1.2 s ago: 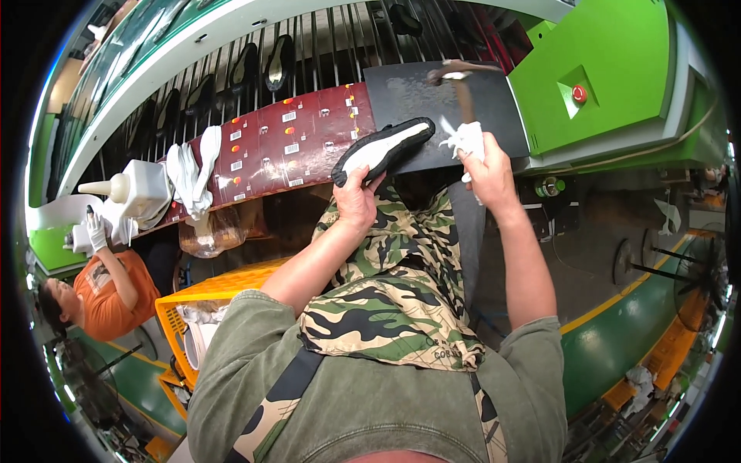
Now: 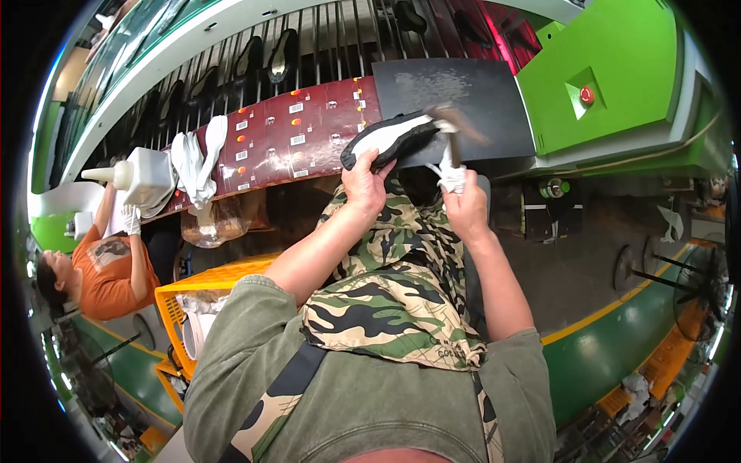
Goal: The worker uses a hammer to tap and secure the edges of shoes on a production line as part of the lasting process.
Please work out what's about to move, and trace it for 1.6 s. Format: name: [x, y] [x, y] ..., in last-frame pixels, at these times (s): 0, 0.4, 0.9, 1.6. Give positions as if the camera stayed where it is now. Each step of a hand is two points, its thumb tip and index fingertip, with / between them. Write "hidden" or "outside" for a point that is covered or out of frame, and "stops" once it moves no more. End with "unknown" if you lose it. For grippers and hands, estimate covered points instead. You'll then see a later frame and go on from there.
black shoe with white insole: [390, 139] [394, 145] [354, 104] [338, 42]
hammer with cloth-wrapped handle: [453, 153] [466, 151] [485, 170] [484, 174]
left hand: [374, 152]/[367, 142] [367, 155]/[369, 149] [323, 125]/[331, 127] [330, 52]/[336, 57]
right hand: [447, 187]/[457, 177] [457, 186]/[462, 178] [466, 190]/[466, 185] [465, 195]/[465, 194]

